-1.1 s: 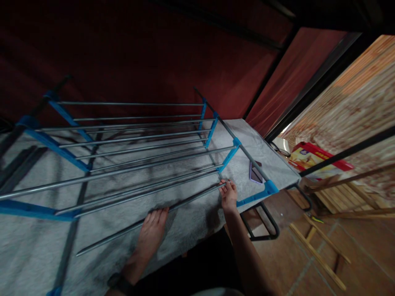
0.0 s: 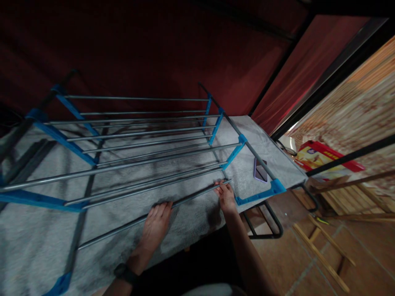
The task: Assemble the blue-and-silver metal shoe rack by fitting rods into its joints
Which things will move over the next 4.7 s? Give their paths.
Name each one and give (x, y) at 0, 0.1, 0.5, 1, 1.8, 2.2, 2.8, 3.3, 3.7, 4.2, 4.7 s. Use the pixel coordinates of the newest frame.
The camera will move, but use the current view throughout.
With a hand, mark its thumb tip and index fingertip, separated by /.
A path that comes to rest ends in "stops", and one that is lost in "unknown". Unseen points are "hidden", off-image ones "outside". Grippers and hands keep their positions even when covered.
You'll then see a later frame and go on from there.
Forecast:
silver metal rod: (165, 207) (165, 207) (164, 207) (164, 208) (164, 209) (166, 210) (170, 207) (184, 200) (184, 200) (181, 202) (179, 201)
left hand: (168, 213)/(173, 204) (169, 212)/(172, 204) (168, 212)/(172, 207) (169, 213)/(173, 208) (171, 212)/(174, 207) (172, 213)/(175, 207) (167, 213)/(174, 206) (159, 213)/(167, 203) (147, 219)/(156, 206) (110, 226)/(97, 220) (128, 213)/(125, 214)
right hand: (220, 181)/(223, 184) (220, 182)/(222, 183) (218, 184)/(220, 183) (210, 187)/(214, 185) (207, 189)/(212, 187) (196, 197)/(199, 195) (203, 189)/(201, 196) (212, 190)/(208, 195) (214, 190)/(210, 195) (213, 191)/(209, 194) (209, 191)/(206, 194)

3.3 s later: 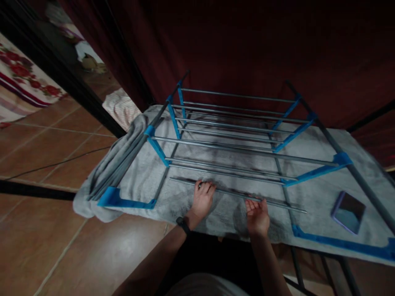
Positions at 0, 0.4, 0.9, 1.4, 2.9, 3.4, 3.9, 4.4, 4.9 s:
left hand: (210, 192)/(217, 188) (200, 192)/(209, 185) (179, 183)/(174, 175) (193, 180)/(190, 179) (209, 188)/(202, 188) stops
right hand: (265, 198)/(258, 201) (267, 199)/(260, 201) (265, 200)/(258, 201) (261, 198)/(256, 199) (250, 198)/(252, 202) stops

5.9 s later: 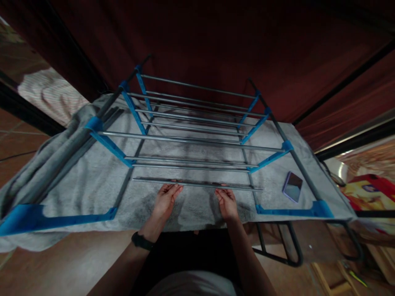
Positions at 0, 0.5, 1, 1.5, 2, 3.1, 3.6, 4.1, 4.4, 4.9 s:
right hand: (220, 190)/(223, 188) (222, 188)/(223, 187) (221, 188)/(223, 187) (223, 187)/(223, 188) (241, 186)/(241, 190) (231, 194)/(232, 193) (228, 193)/(230, 188) (227, 194)/(231, 195) stops

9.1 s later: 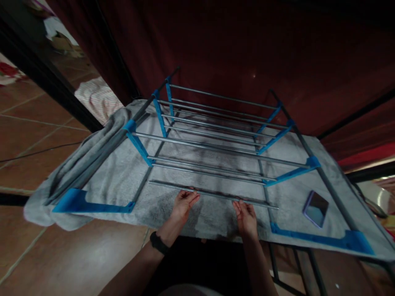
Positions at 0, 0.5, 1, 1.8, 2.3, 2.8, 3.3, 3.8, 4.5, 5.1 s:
right hand: (240, 202)/(243, 206) (232, 199)/(234, 199) (231, 200)/(233, 203) (231, 198)/(232, 201) (232, 198)/(232, 202) (231, 199)/(232, 200) (232, 199)/(233, 202) stops

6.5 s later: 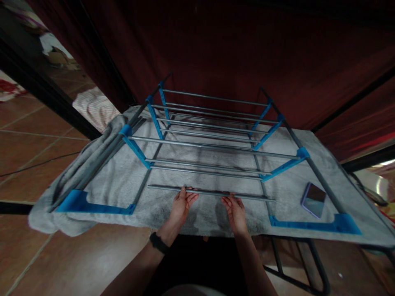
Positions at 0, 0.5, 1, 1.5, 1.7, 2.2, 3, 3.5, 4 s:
silver metal rod: (210, 192) (209, 190) (205, 178) (231, 189) (213, 198) (209, 196) (204, 189) (200, 187) (201, 190)
left hand: (186, 184)/(190, 189) (197, 185)/(192, 191) (221, 185)/(217, 179) (220, 197)/(227, 182) (203, 203)/(210, 198) (200, 201)/(213, 194) (176, 193)/(178, 191) (170, 192)/(174, 188) (168, 194)/(172, 188)
right hand: (230, 195)/(232, 199) (234, 194)/(237, 197) (234, 191)/(238, 191) (232, 205)/(231, 201) (251, 207)/(251, 200) (257, 197)/(261, 194) (254, 189)/(256, 192) (252, 187)/(252, 190) (255, 192)/(256, 196)

